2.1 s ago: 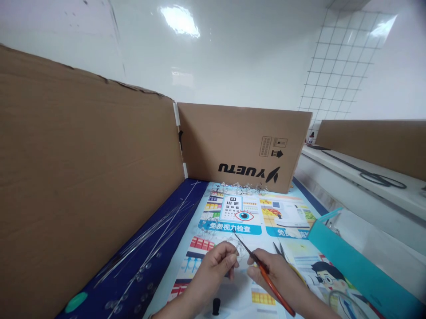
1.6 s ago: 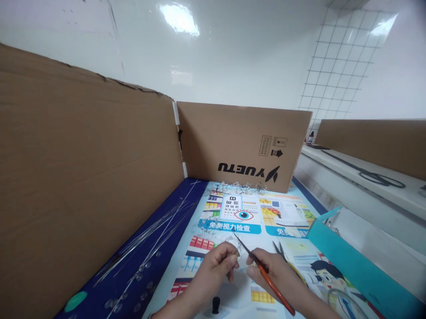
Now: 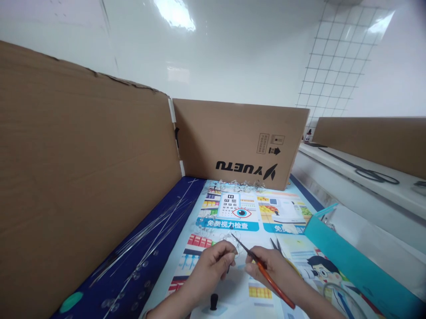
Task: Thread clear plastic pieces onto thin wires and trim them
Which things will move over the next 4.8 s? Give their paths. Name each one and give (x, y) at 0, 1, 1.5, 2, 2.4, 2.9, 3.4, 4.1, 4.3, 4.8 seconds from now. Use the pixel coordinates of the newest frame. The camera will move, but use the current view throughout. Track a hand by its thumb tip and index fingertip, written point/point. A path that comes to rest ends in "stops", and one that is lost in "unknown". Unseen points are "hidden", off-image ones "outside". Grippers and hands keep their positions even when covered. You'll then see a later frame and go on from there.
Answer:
red-handled scissors: (260, 266) (264, 238) (269, 233) (268, 230) (266, 233) (269, 236) stops
thin wire: (237, 249) (237, 246) (234, 245) (235, 247) (239, 255) (240, 260) (246, 265) (249, 266) (245, 268) (242, 269)
left hand: (235, 254)/(234, 262) (235, 252)/(236, 258) (231, 246)/(231, 247) (232, 248)/(233, 248) (238, 258)/(238, 258) (240, 264)/(241, 268) (241, 271)/(246, 273) (240, 275)/(244, 272) (238, 274)/(242, 271) (235, 275)/(238, 277)
right hand: (249, 267)/(250, 269) (262, 245)/(262, 233) (272, 239)/(269, 226) (272, 238)/(269, 224) (270, 238)/(266, 227) (244, 262)/(242, 259) (250, 258)/(253, 266) (251, 261)/(256, 267) (249, 263)/(253, 269) (248, 269)/(251, 273)

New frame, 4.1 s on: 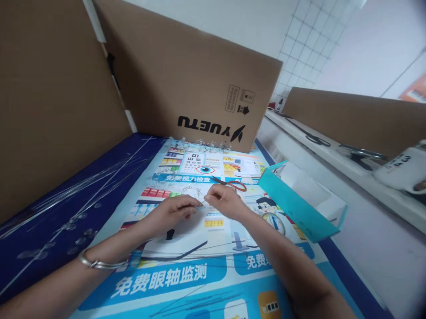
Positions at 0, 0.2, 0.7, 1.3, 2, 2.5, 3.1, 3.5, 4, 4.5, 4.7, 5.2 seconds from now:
thin wire: (204, 203) (200, 205) (198, 208) (211, 208) (204, 207) (209, 213) (214, 215) (215, 216) (215, 216) (206, 208) (199, 215) (197, 216)
left hand: (194, 210)/(199, 209) (193, 210)/(198, 209) (191, 212)/(195, 214) (192, 215)/(194, 221) (187, 217)/(188, 223) (189, 219)/(194, 220) (188, 219)/(192, 222) (188, 219)/(191, 223) (196, 218)/(195, 222) (180, 204)/(176, 213) (172, 208)/(168, 217) (179, 211)/(179, 217)
right hand: (205, 198)/(210, 202) (204, 200)/(207, 205) (204, 206)/(207, 209) (238, 189)/(240, 195) (225, 206)/(220, 209) (219, 208)/(217, 205) (234, 217)/(234, 219) (236, 215)/(236, 217) (234, 218)/(234, 220) (233, 214)/(228, 215) (226, 215)/(224, 221) (218, 215)/(218, 221)

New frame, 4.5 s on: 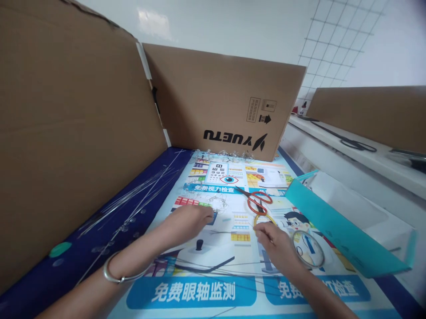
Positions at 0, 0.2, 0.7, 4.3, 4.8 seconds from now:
thin wire: (234, 222) (227, 229) (225, 230) hidden hidden
left hand: (209, 217)/(206, 226) (202, 220)/(198, 228) (208, 223)/(208, 228) (200, 277)/(202, 281) (200, 282)/(205, 284)
right hand: (261, 231)/(256, 232) (254, 232)/(252, 238) (246, 232)/(246, 237) (293, 215)/(294, 210) unknown

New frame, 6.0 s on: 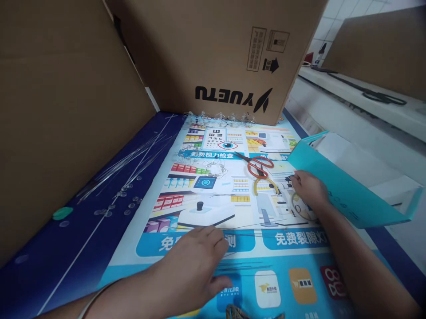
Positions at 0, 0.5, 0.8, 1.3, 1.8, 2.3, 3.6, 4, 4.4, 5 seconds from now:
thin wire: hidden hidden hidden (237, 194) (233, 192) (231, 194) (188, 173) (202, 179) (215, 189) (220, 199)
left hand: (227, 276)/(226, 253) (224, 265)/(230, 271) (229, 265)/(233, 270) (207, 197)/(206, 200) (208, 199)/(212, 198) (210, 203)/(215, 206) (189, 182)/(191, 185) (200, 194)/(201, 198) (208, 208)/(211, 210) (213, 209)/(216, 212)
right hand: (294, 178)/(296, 179) (294, 178)/(297, 179) (293, 178)/(297, 180) (294, 179)/(296, 178) (294, 180)/(295, 177) (295, 179)/(295, 179) (198, 222)/(199, 224) (223, 204)/(220, 207) (220, 207)/(219, 210) (223, 211)/(222, 215)

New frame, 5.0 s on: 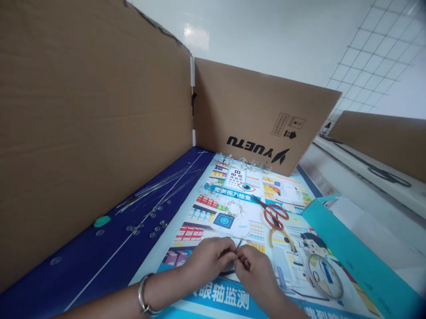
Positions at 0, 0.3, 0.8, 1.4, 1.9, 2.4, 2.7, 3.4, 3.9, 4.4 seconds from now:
left hand: (233, 254)/(234, 259) (233, 253)/(234, 260) (235, 254)/(233, 261) (232, 236)/(234, 246) (239, 257)/(239, 257) (229, 245)/(232, 249) (226, 255)/(232, 259) (226, 246)/(228, 252) (231, 251)/(233, 257) (226, 225)/(231, 228)
right hand: (240, 259)/(238, 263) (240, 260)/(237, 266) (240, 249)/(237, 248) (245, 249)/(240, 250) (248, 246)/(246, 258) (263, 241)/(264, 225) (255, 262)/(248, 252) (263, 251)/(256, 246) (259, 257)/(252, 257) (263, 252)/(256, 249)

